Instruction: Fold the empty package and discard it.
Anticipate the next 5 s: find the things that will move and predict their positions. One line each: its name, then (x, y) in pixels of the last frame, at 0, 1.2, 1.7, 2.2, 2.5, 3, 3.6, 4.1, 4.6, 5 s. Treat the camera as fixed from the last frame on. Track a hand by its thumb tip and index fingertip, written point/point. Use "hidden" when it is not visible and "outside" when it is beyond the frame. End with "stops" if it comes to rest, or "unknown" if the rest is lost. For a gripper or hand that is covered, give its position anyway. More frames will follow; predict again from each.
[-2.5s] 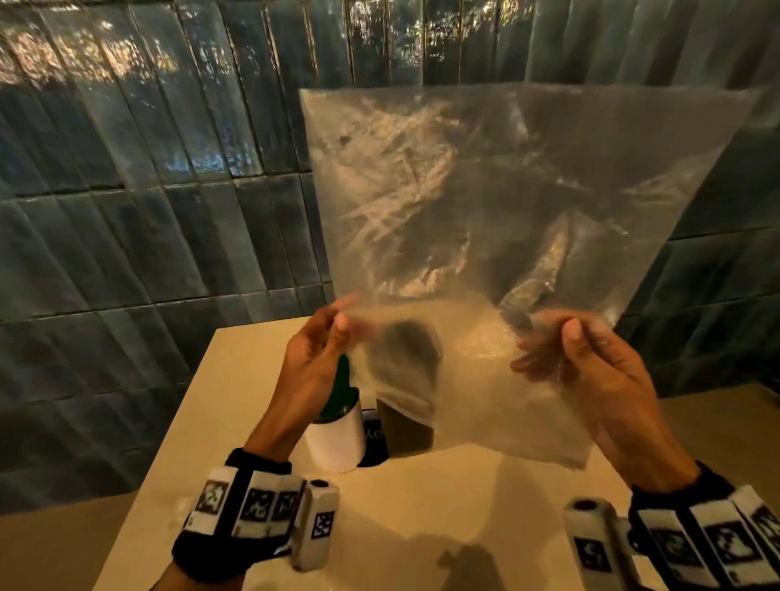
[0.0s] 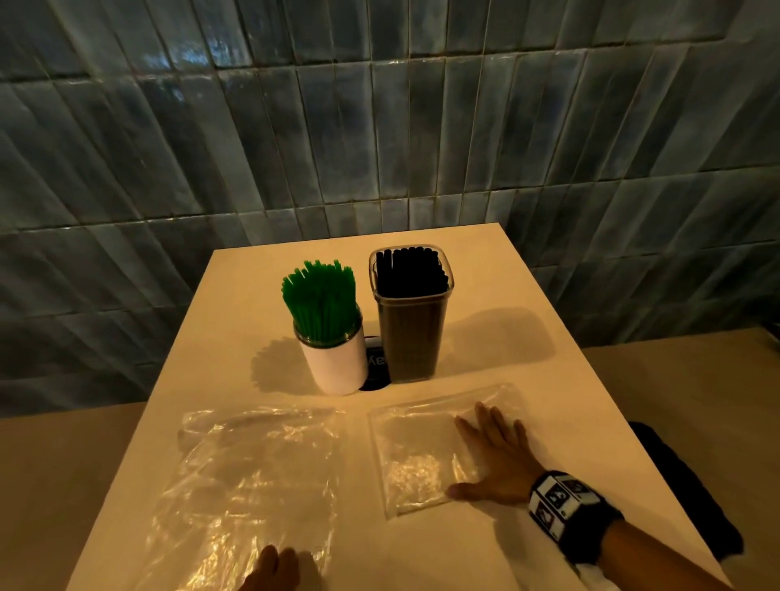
clear plastic bag: (441, 451) hidden (479, 496) stops
clear plastic bag: (250, 500) (392, 397) (357, 398) (497, 296) (522, 313) (499, 348) (470, 369) (468, 343) (459, 359) (468, 375)
left hand: outside (242, 304)/(252, 299) (421, 271)/(425, 244) (278, 274)/(285, 242) (394, 354)/(409, 352) (346, 335)/(346, 329) (361, 406)/(358, 311) (368, 363)/(360, 319) (347, 306)/(348, 323) (373, 358)/(369, 354)
right hand: (448, 494)/(460, 416) (537, 268)/(520, 277) (429, 295)/(408, 289) (606, 222)/(574, 234) (648, 217)/(625, 212) (671, 255)/(632, 258) (573, 301)/(557, 303) (589, 297)/(576, 299) (573, 270)/(557, 284) (531, 346)/(541, 313)

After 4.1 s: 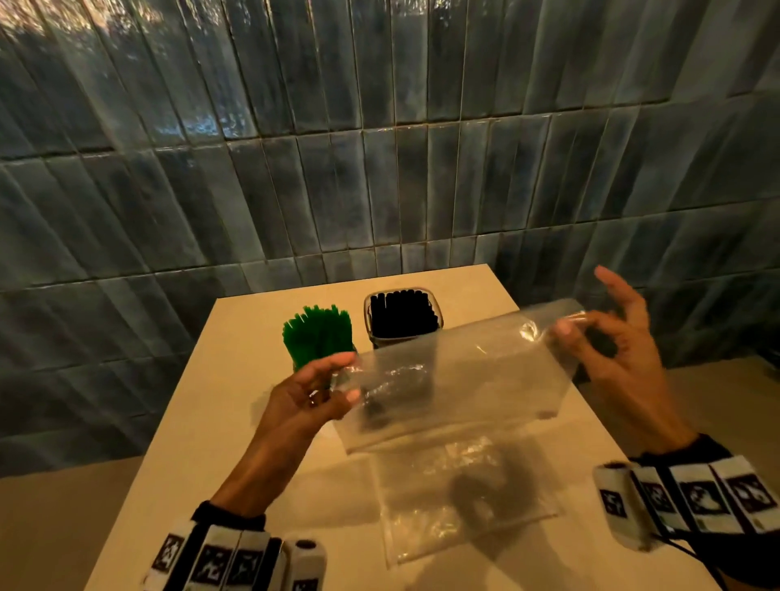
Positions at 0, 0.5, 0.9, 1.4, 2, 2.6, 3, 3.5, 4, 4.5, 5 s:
clear plastic bag: (463, 494) (463, 494) (463, 494) hidden hidden (418, 434) (415, 425) (423, 407) (435, 405) stops
clear plastic bag: (457, 378) (451, 394) (462, 412) (465, 480) (467, 488) (423, 431) (421, 421) (432, 406) (444, 406) (445, 409) (438, 402)
left hand: (363, 399)/(356, 358) (343, 346)/(345, 362) (369, 396)/(366, 393) (416, 491)/(394, 443) (442, 563)/(413, 474) (403, 415)/(408, 412) (385, 418)/(395, 408) (391, 415)/(391, 411) (399, 418)/(398, 407) (384, 392)/(387, 357) (380, 395)/(384, 356)
right hand: (557, 330)/(549, 332) (545, 306)/(532, 319) (518, 379)/(525, 348) (519, 450)/(519, 441) (507, 465)/(525, 453) (468, 379)/(500, 337) (461, 407)/(449, 398) (483, 395)/(468, 386) (490, 388)/(475, 375) (505, 351)/(483, 331) (478, 348)/(468, 331)

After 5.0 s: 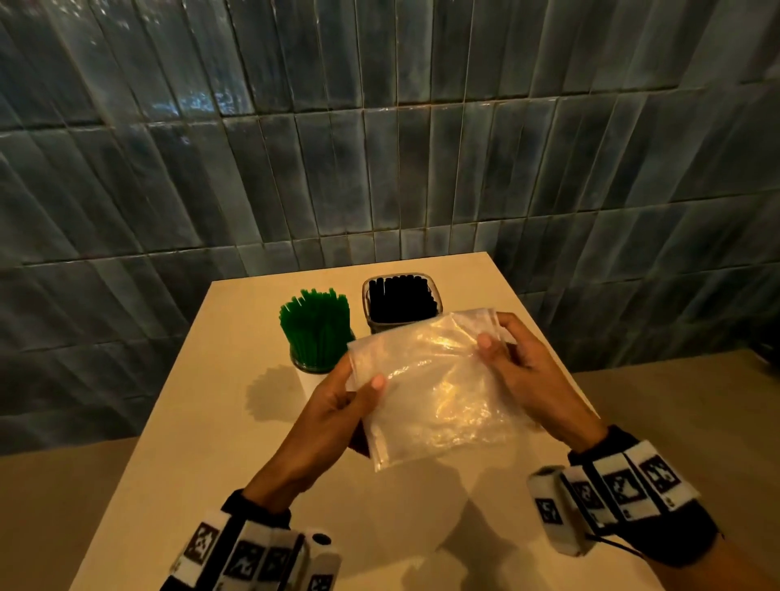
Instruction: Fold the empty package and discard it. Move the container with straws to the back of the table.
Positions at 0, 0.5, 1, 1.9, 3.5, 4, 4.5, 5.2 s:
clear plastic bag: (436, 388) (429, 399) (447, 418) (573, 387) hidden hidden hidden hidden
clear plastic bag: (436, 388) (429, 399) (447, 418) (573, 387) hidden hidden hidden hidden
clear container of black straws: (402, 308) (402, 308) (402, 308) (402, 308) (402, 308) (402, 308) (402, 308) (404, 330)
left hand: (378, 380)/(383, 341) (367, 367)/(377, 368) (438, 400)/(430, 392) (504, 343)/(512, 340) unknown
right hand: (479, 335)/(468, 317) (481, 339)/(474, 343) (460, 388)/(522, 286) (590, 381)/(599, 358) unknown

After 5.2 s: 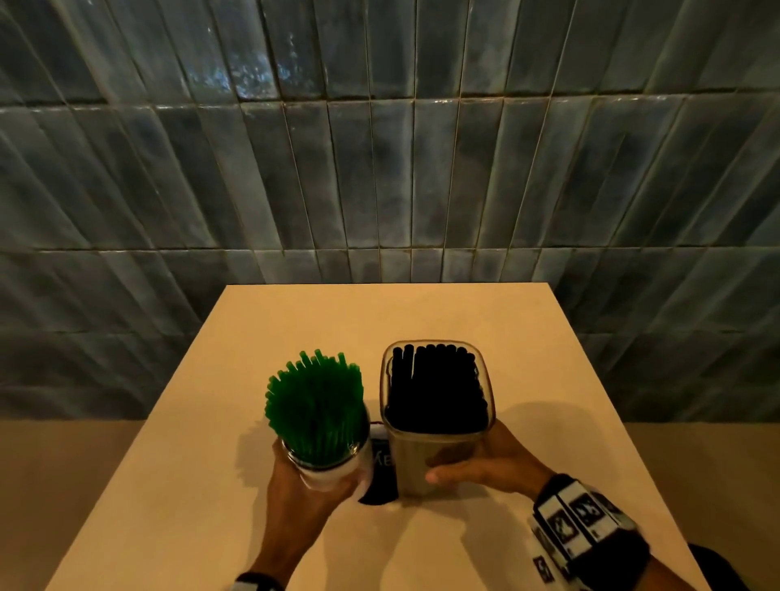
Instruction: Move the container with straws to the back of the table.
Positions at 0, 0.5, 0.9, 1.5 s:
white cup of green straws: (322, 429) (269, 368) (267, 272) (291, 256)
clear container of black straws: (434, 417) (388, 350) (361, 267) (356, 253)
left hand: (369, 487)/(299, 418) (307, 403)/(253, 355) (292, 295)/(254, 266) (309, 275)/(274, 255)
right hand: (430, 484)/(433, 407) (382, 403)/(390, 351) (355, 292)/(374, 253) (354, 275)/(369, 244)

